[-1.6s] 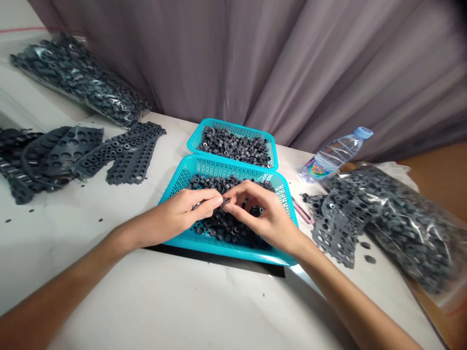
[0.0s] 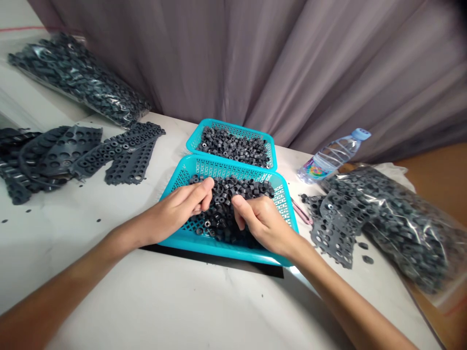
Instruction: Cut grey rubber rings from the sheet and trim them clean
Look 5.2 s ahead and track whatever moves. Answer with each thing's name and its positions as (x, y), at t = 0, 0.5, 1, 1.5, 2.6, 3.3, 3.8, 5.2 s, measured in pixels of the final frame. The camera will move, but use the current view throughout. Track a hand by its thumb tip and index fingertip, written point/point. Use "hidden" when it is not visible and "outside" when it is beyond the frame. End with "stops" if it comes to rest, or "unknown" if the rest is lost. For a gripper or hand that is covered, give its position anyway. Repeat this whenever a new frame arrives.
left hand: (215, 180)/(205, 208) (215, 215)/(223, 206) (229, 237)/(222, 229) (217, 234)/(223, 221) (227, 212)/(220, 213) (229, 215)/(224, 217) (228, 209)/(223, 221) (224, 200)/(221, 217)
right hand: (229, 201)/(242, 229) (217, 226)/(219, 220) (215, 227)/(215, 224) (215, 231)/(212, 228) (229, 202)/(230, 208) (228, 202)/(232, 213) (229, 201)/(233, 215) (229, 204)/(231, 208)

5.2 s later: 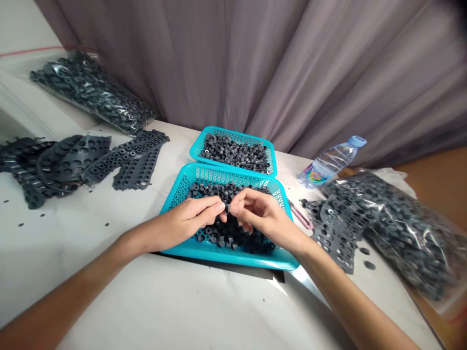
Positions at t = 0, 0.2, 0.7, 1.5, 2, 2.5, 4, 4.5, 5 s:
left hand: (226, 205)/(223, 222) (227, 207)/(224, 223) (228, 210)/(232, 219) (227, 208)/(216, 224) (227, 208)/(226, 226) (225, 202)/(228, 212) (227, 210)/(225, 222) (226, 207)/(220, 215) (226, 231)/(232, 217)
right hand: (230, 209)/(232, 213) (229, 212)/(232, 214) (229, 215)/(230, 205) (235, 205)/(232, 210) (234, 205)/(232, 211) (233, 201)/(234, 205) (229, 211)/(230, 212) (233, 199)/(232, 200) (218, 229)/(211, 216)

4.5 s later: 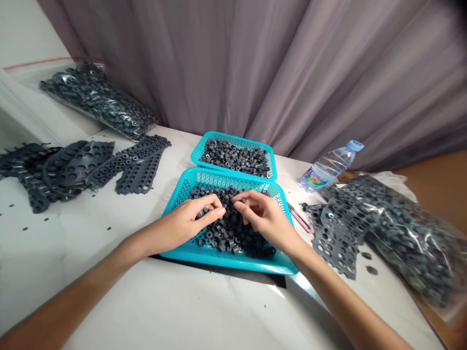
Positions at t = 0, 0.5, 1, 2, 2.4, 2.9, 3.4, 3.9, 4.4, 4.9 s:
left hand: (226, 211)/(220, 219) (226, 235)/(233, 221) (232, 237)/(234, 232) (226, 206)/(222, 222) (229, 212)/(228, 223) (230, 212)/(224, 229) (228, 211)/(220, 232) (228, 214)/(220, 233) (229, 211)/(221, 233) (228, 210)/(219, 228)
right hand: (233, 203)/(232, 204) (219, 233)/(211, 220) (222, 226)/(223, 230) (227, 220)/(230, 210) (226, 223)/(227, 216) (226, 223)/(225, 213) (230, 219)/(223, 208) (231, 220)/(227, 211) (231, 216)/(227, 210) (229, 220)/(225, 215)

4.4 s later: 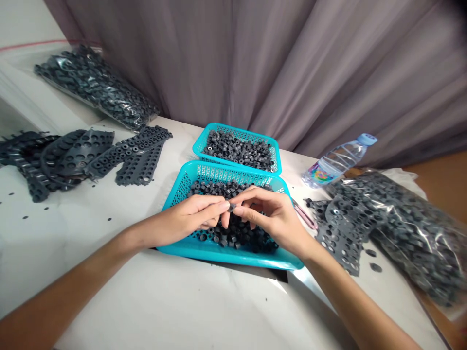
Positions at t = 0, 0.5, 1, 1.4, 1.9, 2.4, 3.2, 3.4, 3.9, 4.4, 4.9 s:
left hand: (232, 204)/(223, 226) (231, 204)/(221, 222) (230, 207)/(221, 225) (230, 204)/(210, 221) (227, 197)/(218, 226) (233, 219)/(234, 227) (228, 198)/(229, 211) (233, 210)/(231, 217) (231, 211)/(232, 219) (232, 207)/(232, 221) (230, 205)/(231, 222)
right hand: (235, 210)/(230, 204) (232, 213)/(228, 209) (227, 222)/(223, 206) (229, 218)/(224, 210) (230, 209)/(230, 205) (228, 223)/(217, 219) (236, 204)/(237, 209) (236, 206)/(236, 210) (239, 203)/(229, 196) (233, 210)/(224, 201) (234, 207)/(222, 198)

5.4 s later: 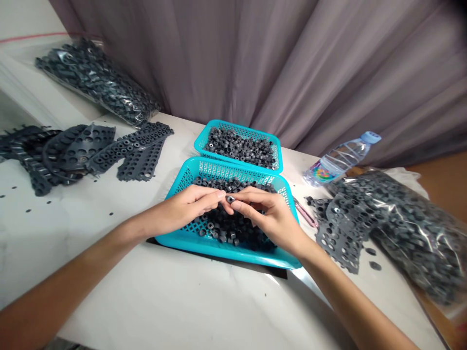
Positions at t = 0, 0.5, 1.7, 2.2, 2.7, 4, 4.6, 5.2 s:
left hand: (227, 192)/(231, 213) (227, 192)/(227, 212) (217, 186)/(228, 196) (232, 208)/(233, 205) (232, 203)/(230, 215) (230, 196)/(216, 212) (228, 193)/(216, 210) (228, 195)/(221, 213)
right hand: (234, 203)/(221, 199) (233, 202)/(224, 196) (232, 202)/(229, 205) (228, 216)/(216, 201) (228, 215)/(222, 213) (231, 206)/(227, 200) (230, 207)/(225, 200) (232, 203)/(226, 202)

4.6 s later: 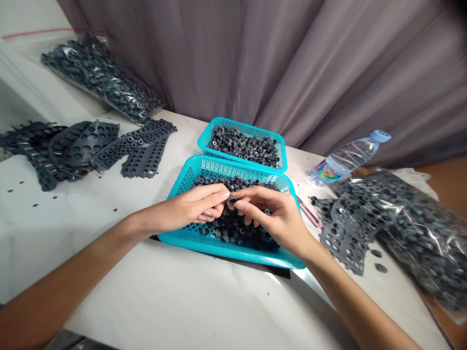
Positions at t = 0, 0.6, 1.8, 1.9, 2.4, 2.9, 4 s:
left hand: (232, 191)/(220, 208) (232, 193)/(225, 211) (233, 196)/(227, 212) (234, 196)/(228, 211) (235, 196)/(230, 204) (237, 199)/(229, 207) (236, 202)/(230, 209)
right hand: (234, 205)/(229, 198) (236, 201)/(230, 200) (238, 203)/(237, 201) (238, 203)/(237, 201) (238, 203)/(236, 202) (237, 203)/(230, 202) (237, 203)/(232, 209)

